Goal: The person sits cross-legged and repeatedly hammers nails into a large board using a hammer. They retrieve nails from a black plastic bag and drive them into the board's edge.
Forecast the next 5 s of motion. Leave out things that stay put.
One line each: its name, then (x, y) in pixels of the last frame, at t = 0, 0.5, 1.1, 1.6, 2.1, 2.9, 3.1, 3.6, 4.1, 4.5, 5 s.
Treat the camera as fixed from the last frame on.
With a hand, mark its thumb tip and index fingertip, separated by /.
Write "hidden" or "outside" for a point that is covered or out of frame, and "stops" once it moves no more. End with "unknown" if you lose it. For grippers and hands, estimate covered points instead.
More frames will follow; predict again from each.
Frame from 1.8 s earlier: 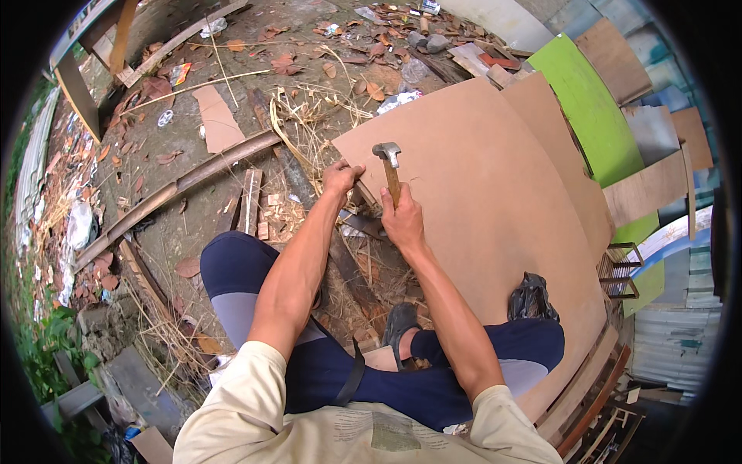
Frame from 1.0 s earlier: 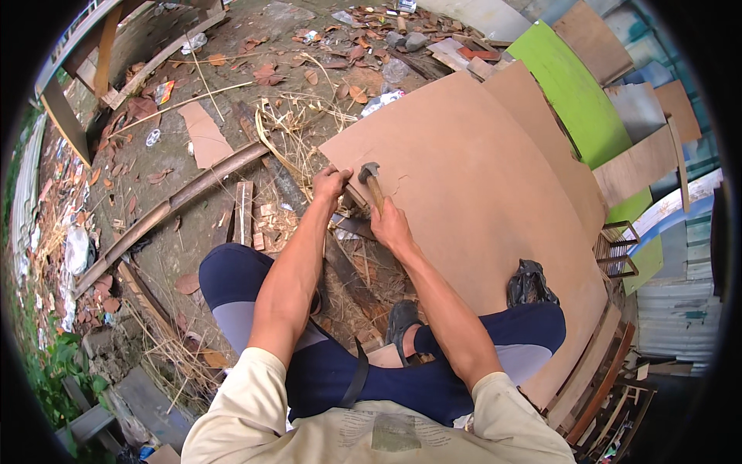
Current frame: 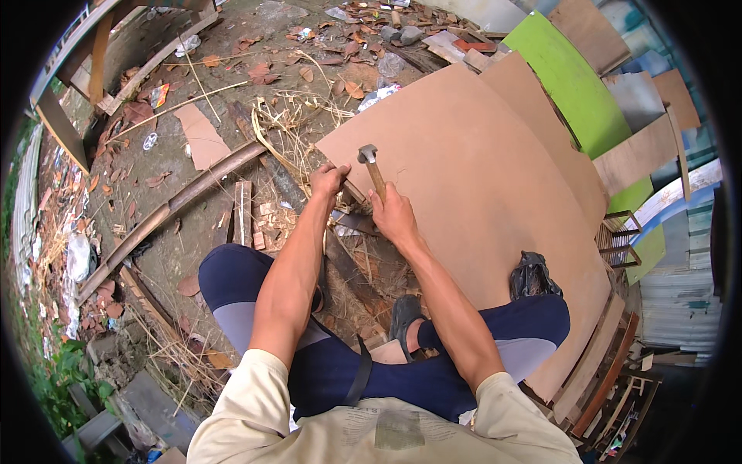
claw hammer with wooden handle: (376, 176) (371, 179) (400, 193) (449, 206) (478, 234) (540, 318) (535, 327) (521, 328) (530, 322) (544, 323) (544, 296)
left hand: (351, 163)/(347, 163) (344, 158)/(345, 163) (346, 162)/(344, 167) (357, 169)/(333, 161) (430, 249)/(427, 211) (494, 280)/(496, 249) (495, 283)/(493, 263) (480, 289)/(482, 265) (494, 284)/(489, 265) (488, 299)/(488, 271) (525, 290)/(524, 286)
right hand: (373, 195)/(384, 198) (375, 196)/(386, 199) (395, 207)/(405, 215) (439, 215)/(444, 226) (464, 247)/(472, 249) (527, 317)/(527, 320) (524, 325)/(524, 328) (511, 329)/(517, 332) (518, 319)/(520, 322) (531, 325)/(531, 327) (534, 297)/(533, 296)

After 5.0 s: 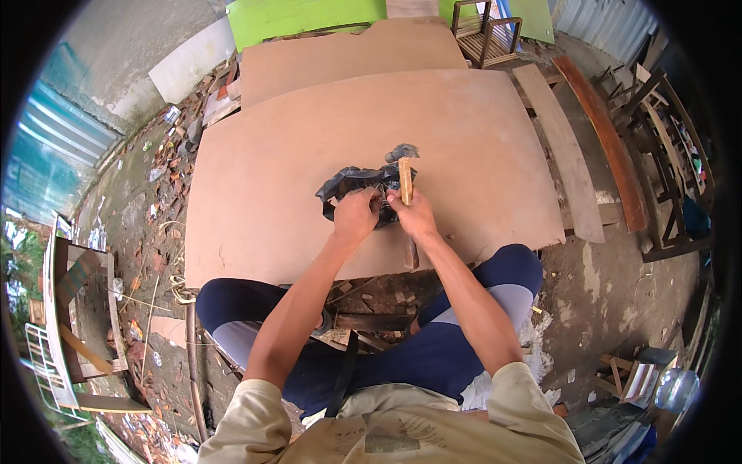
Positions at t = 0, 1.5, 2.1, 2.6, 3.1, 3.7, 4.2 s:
claw hammer with wooden handle: (406, 182) (427, 194) (489, 226) (554, 287) (562, 251) (582, 237) (554, 228)
small metal nail: hidden hidden (453, 241) (477, 239) (498, 237) (535, 223) (525, 214)
left hand: (376, 205)/(376, 201) (384, 192)/(384, 187) (458, 234)/(458, 235) (519, 290)/(518, 287) (506, 237)/(506, 235) (537, 224)/(537, 221) (524, 215)/(524, 213)
right hand: (392, 197)/(397, 195) (414, 210)/(420, 211) (466, 238)/(473, 241) (524, 291)/(535, 292) (546, 261)/(550, 264) (569, 244)/(571, 248) (543, 235)/(548, 238)

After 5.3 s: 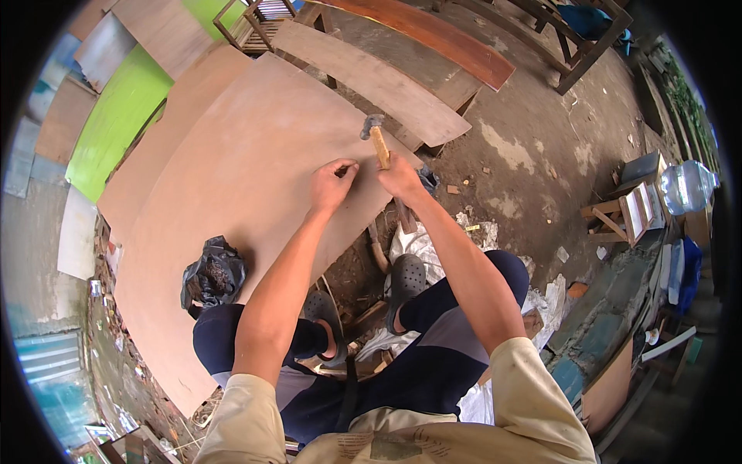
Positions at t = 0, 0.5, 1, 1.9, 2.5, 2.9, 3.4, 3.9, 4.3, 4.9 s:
claw hammer with wooden handle: (380, 148) (379, 160) (386, 159) (396, 177) (392, 177) (400, 170) (393, 179) (393, 172) stops
small metal nail: (352, 166) (355, 166) (374, 166) (377, 166) (376, 168) (376, 168) hidden hidden hidden hidden
left hand: (356, 168)/(354, 165) (356, 167)/(356, 162) (371, 167)/(369, 165) (376, 168)/(372, 166) (377, 169)/(373, 167) (377, 170)/(373, 167) (366, 167)/(366, 159) (365, 168)/(362, 158) stops
right hand: (381, 173)/(382, 166) (388, 186)/(389, 175) (390, 181)/(392, 174) (391, 191)/(405, 191) (390, 190)/(404, 191) (393, 187)/(405, 188) (390, 194)/(403, 195) (389, 193)/(404, 192) (388, 198)/(403, 194) (385, 197)/(399, 192)

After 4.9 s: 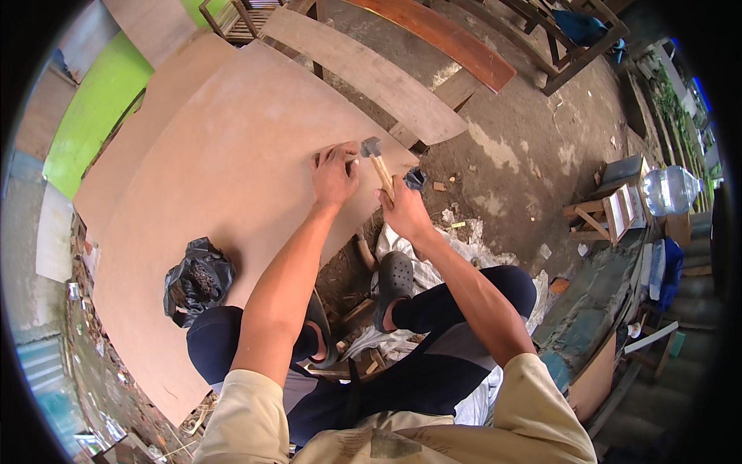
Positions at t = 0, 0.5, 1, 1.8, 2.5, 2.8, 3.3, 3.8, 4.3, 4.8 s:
claw hammer with wooden handle: (381, 173) (424, 168) (415, 159) (404, 179) (390, 200) (384, 198) (386, 197) (406, 195) (408, 176) (411, 177)
left hand: (352, 164)/(353, 151) (360, 169)/(356, 154) (372, 205)/(359, 157) (365, 210)/(355, 163) (357, 206)/(351, 166) (357, 205)/(351, 165) (360, 212)/(356, 167) (363, 224)/(360, 166) (367, 220)/(362, 166) (367, 209)/(360, 164)
right hand: (378, 195)/(392, 190) (395, 177)/(404, 181) (392, 171)/(398, 169) (385, 184)/(391, 180) (391, 183)/(386, 180) (388, 184)/(378, 179) (391, 182)/(375, 174) (402, 179)/(393, 175) (394, 182)/(385, 182) (398, 174)/(389, 174)

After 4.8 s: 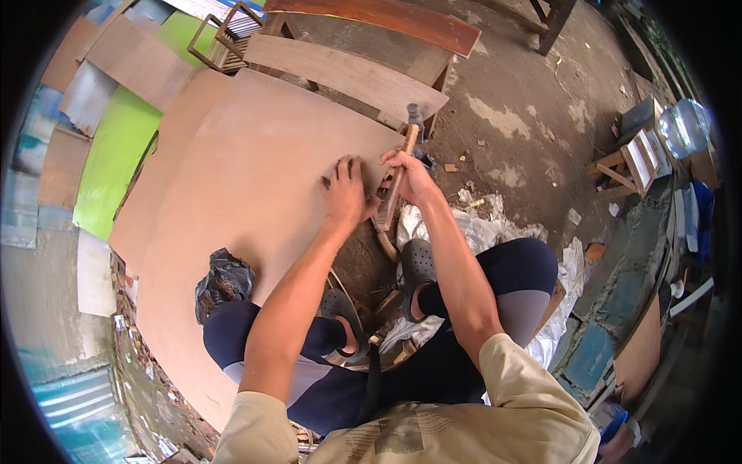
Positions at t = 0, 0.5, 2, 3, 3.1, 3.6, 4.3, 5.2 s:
claw hammer with wooden handle: (403, 160) (393, 154) (305, 207) (306, 212) (307, 211) (309, 208) (387, 154) (392, 184)
left hand: (371, 201)/(355, 158) (371, 205)/(351, 159) (236, 283)/(234, 276) (237, 287)/(239, 283) (237, 288)/(238, 283) (232, 287)/(230, 286) (225, 269)/(225, 269) (346, 172)/(344, 165)
right hand: (390, 160)/(382, 162) (380, 174)/(376, 169) (330, 225)/(327, 219) (332, 226)/(328, 216) (333, 225)/(330, 216) (339, 223)/(335, 213) (379, 175)/(385, 174) (370, 182)/(377, 177)

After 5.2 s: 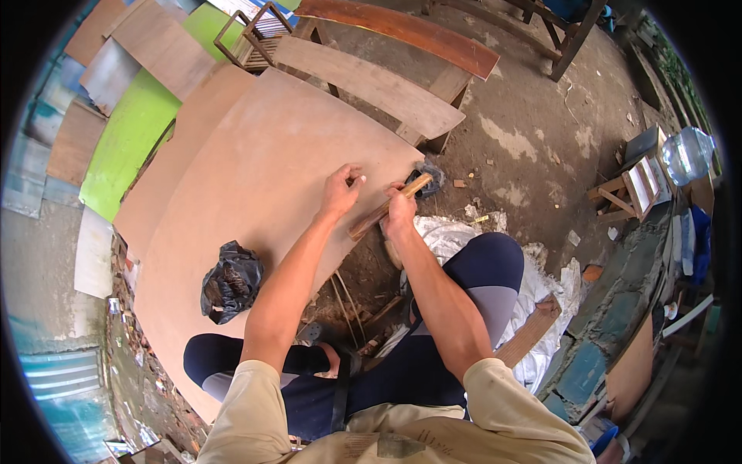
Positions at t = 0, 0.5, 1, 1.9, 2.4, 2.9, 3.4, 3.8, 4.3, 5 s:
claw hammer with wooden handle: (406, 193) (411, 192) (412, 193) (426, 186) (393, 181) (396, 179) (399, 176) (395, 179) (393, 183) (400, 183)
small metal nail: (363, 176) (376, 172) (373, 173) (377, 173) (379, 173) (380, 174) (381, 176) hidden hidden hidden
left hand: (364, 177)/(363, 171) (375, 175)/(373, 170) (373, 175)/(372, 171) (376, 176)/(375, 173) (378, 177)/(377, 174) (380, 177)/(377, 173) (379, 179)/(378, 174) (376, 187)/(354, 157) unknown
right hand: (386, 189)/(393, 184) (388, 192)/(394, 185) (389, 191)/(396, 184) (410, 190)/(416, 200) (387, 192)/(401, 193) (390, 190)/(404, 192) (392, 186)/(405, 188) (387, 189)/(399, 191) (386, 189)/(398, 193) (392, 192)/(405, 196)

